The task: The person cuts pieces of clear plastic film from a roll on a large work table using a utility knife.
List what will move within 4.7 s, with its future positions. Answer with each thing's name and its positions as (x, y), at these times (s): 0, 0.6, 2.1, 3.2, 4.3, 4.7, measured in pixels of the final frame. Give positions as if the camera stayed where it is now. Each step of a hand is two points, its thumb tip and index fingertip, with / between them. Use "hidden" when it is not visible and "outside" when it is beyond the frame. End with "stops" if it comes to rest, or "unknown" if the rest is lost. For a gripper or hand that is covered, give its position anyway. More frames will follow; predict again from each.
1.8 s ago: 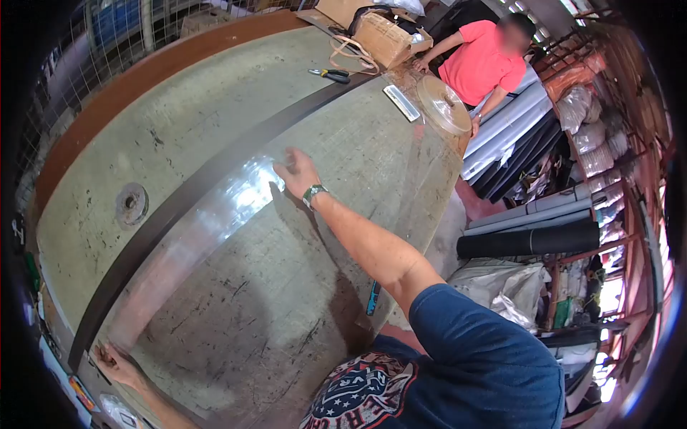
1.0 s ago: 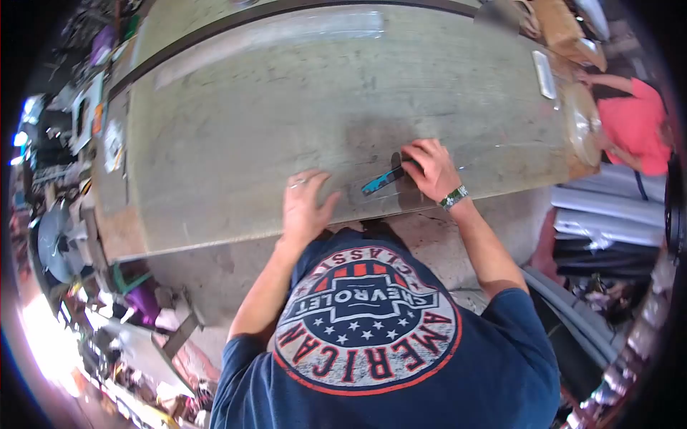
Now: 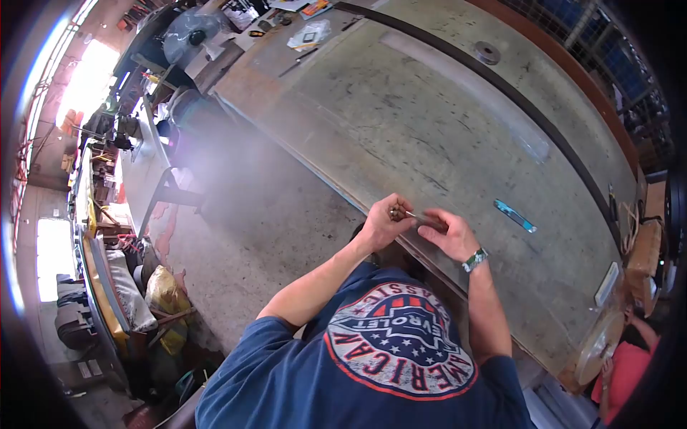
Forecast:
clear plastic film running from a roll: (429, 222) (338, 164) (388, 203) (387, 201) (415, 225) (419, 230)
left hand: (414, 222)/(410, 210) (280, 123)/(276, 114) (269, 108)/(266, 106) (268, 106)/(265, 103) (431, 236)/(447, 244) (430, 238)/(447, 245)
right hand: (425, 228)/(430, 217) (384, 210)/(388, 209) (453, 256)/(457, 259) (447, 250)/(459, 256) (448, 251)/(461, 252) (508, 218)/(513, 213)

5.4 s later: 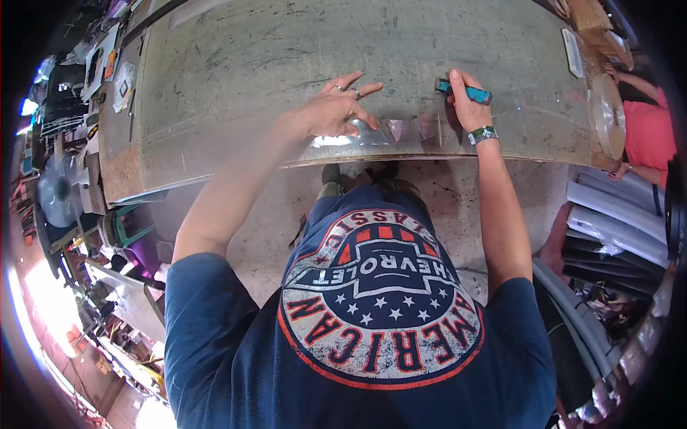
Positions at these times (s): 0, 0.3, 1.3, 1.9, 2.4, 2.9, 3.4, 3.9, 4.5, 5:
blue utility knife: (464, 91) (483, 150) (385, 155) (408, 188) (422, 113) stops
clear plastic film running from a roll: (349, 133) (353, 134) (351, 136) (465, 118) stops
cut strip of clear film: hidden hidden hidden (312, 143) (253, 149) (247, 136) (265, 77) outside outside outside
left hand: (352, 134)/(374, 126) (349, 133)/(373, 126) (349, 133)/(375, 124) (344, 128)/(373, 122) (335, 127)/(336, 99) (317, 115)/(311, 107) (224, 105)/(223, 101) (173, 19)/(171, 19) (176, 9)/(165, 16) (176, 12)/(166, 15)
right hand: (453, 71)/(451, 84) (469, 127)/(450, 138) (368, 141)/(368, 136) (379, 163)/(383, 148) (402, 125)/(409, 108) (358, 115)/(359, 90) (335, 11)/(335, 17) outside outside outside

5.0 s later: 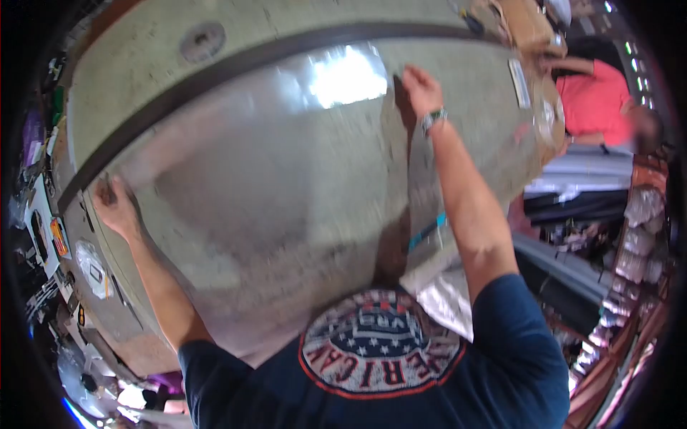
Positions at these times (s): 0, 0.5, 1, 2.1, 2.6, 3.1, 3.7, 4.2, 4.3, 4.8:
blue utility knife: (426, 232) (419, 237) (425, 233) (406, 186) stops
clear plastic film running from a roll: (499, 172) (499, 172) (472, 220) (351, 296) (385, 313) (307, 336) (281, 316) (259, 325) (259, 323) (268, 320)
left hand: (114, 177)/(102, 179) (351, 272)/(346, 259) (396, 266)/(393, 262) (340, 323)/(328, 308) (341, 316)/(339, 318) (229, 353)/(225, 353) (210, 354)/(206, 351) (179, 355)/(177, 355) stops
right hand: (403, 74)/(404, 68) (434, 243)/(432, 228) (441, 238)/(441, 233) (364, 307)/(360, 298) (398, 302)/(398, 294) (388, 297)/(390, 289) (357, 299)/(359, 294) (343, 305)/(347, 304) (344, 304)/(348, 303) (349, 296)/(353, 295)

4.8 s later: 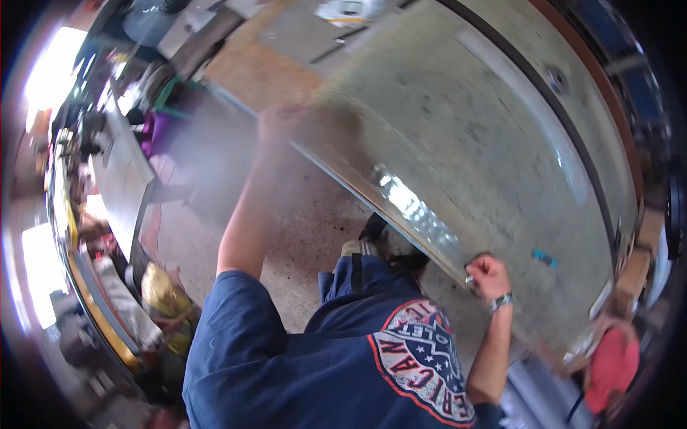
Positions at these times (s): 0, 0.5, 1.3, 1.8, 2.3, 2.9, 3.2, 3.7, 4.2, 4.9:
blue utility knife: (544, 258) (544, 258) (544, 258) (544, 258) (544, 258) (544, 258) (545, 256) (559, 267) (527, 338) (491, 308)
clear plastic film running from a roll: (406, 206) (450, 246) (459, 251) (459, 251) (451, 246) (479, 277) (487, 281) (488, 281) (478, 275) (468, 266)
left hand: (301, 111)/(297, 105) (294, 106)/(288, 102) (291, 104)/(286, 101) (289, 102)/(286, 100) (411, 147)/(402, 129) (493, 285)/(505, 291) stops
right hand: (468, 267)/(470, 270) (495, 293)/(497, 293) (503, 293)/(507, 296) (503, 293)/(511, 297) (503, 294)/(512, 296) (503, 294)/(513, 291) (536, 272)/(539, 268) (557, 277)/(559, 271) (541, 331)/(526, 325) (502, 306)/(500, 300)

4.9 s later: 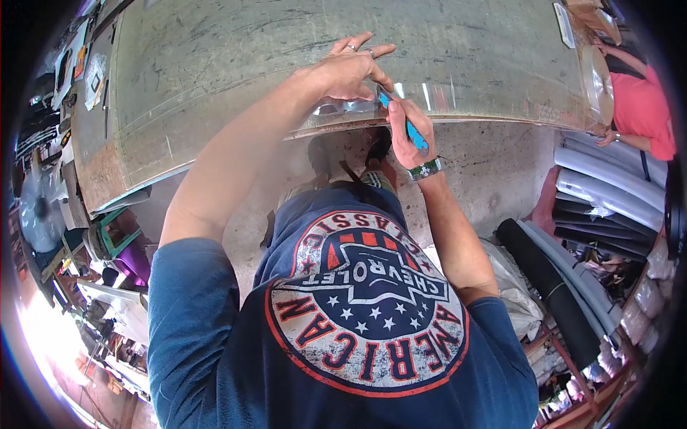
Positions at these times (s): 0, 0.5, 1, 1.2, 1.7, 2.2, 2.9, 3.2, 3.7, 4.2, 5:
blue utility knife: (403, 119) (398, 118) (449, 118) (442, 87) (419, 79) (435, 84) stops
clear plastic film running from a roll: (343, 107) (343, 107) (483, 86) stops
cut strip of clear film: hidden hidden (319, 110) (320, 108) (242, 123) (288, 89) (274, 3) outside outside outside outside
left hand: (364, 96)/(389, 86) (365, 96)/(390, 87) (360, 93)/(388, 88) (357, 87)/(386, 86) (342, 89)/(334, 76) (321, 37)/(315, 33) (151, 25)/(149, 30) outside/(143, 3) outside/(139, 6) (140, 0)/(135, 6) (147, 21)/outside
right hand: (394, 106)/(390, 101) (388, 100)/(388, 98) (435, 113)/(435, 101) (434, 98)/(446, 77) (422, 83)/(423, 71) (326, 30)/(328, 31) outside outside outside outside outside

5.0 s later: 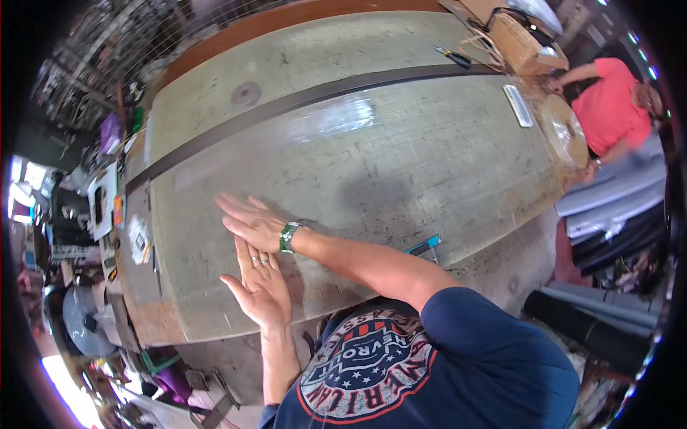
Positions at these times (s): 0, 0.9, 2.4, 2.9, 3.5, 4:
blue utility knife: (423, 247) (408, 253) (403, 200) stops
clear plastic film running from a roll: (478, 214) (392, 262) (256, 317) (261, 307) (264, 314) (264, 317)
left hand: (215, 276)/(237, 234) (380, 271)/(373, 258) (186, 331)/(175, 330) (186, 329)/(181, 327) stops
right hand: (225, 239)/(213, 213) (422, 257)/(418, 249) (312, 302)/(314, 301) (315, 297)/(318, 297) (319, 302)/(323, 297) (334, 313)/(320, 299)

